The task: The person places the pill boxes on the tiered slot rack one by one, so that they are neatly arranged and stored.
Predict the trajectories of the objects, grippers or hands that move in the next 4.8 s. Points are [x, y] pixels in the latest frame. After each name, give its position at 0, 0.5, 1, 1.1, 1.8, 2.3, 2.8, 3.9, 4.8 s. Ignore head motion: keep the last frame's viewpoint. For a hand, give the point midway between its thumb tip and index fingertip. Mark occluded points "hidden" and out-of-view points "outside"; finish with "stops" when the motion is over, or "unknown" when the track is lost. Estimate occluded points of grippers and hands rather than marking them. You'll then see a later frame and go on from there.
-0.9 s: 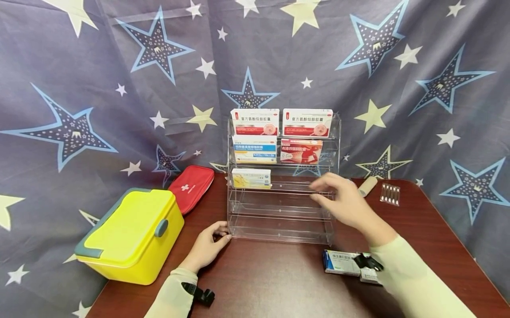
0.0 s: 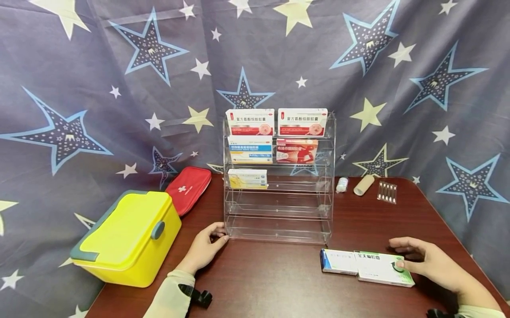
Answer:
white and green pill box: [385, 269] [386, 269] [386, 269] [385, 268] [389, 265] [393, 234] [330, 167] [295, 177] [294, 177]
right hand: [387, 250] [386, 256] [388, 260] [389, 260] [396, 255] [407, 232] [347, 166] [306, 172] [307, 171]

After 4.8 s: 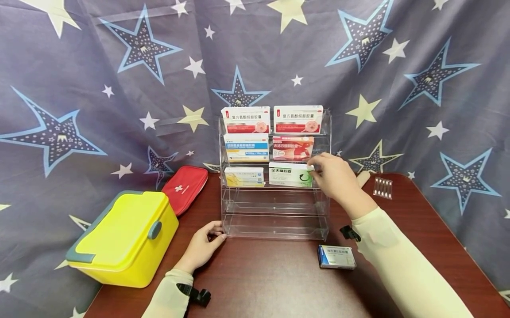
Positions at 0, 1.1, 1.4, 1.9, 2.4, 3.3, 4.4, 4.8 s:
small white and blue pill box: [336, 257] [336, 257] [336, 257] [338, 257] [339, 256] [323, 236] [251, 200] [245, 203]
right hand: [304, 169] [340, 250] [340, 256] [343, 255] [345, 252] [330, 234] [256, 200] [249, 202]

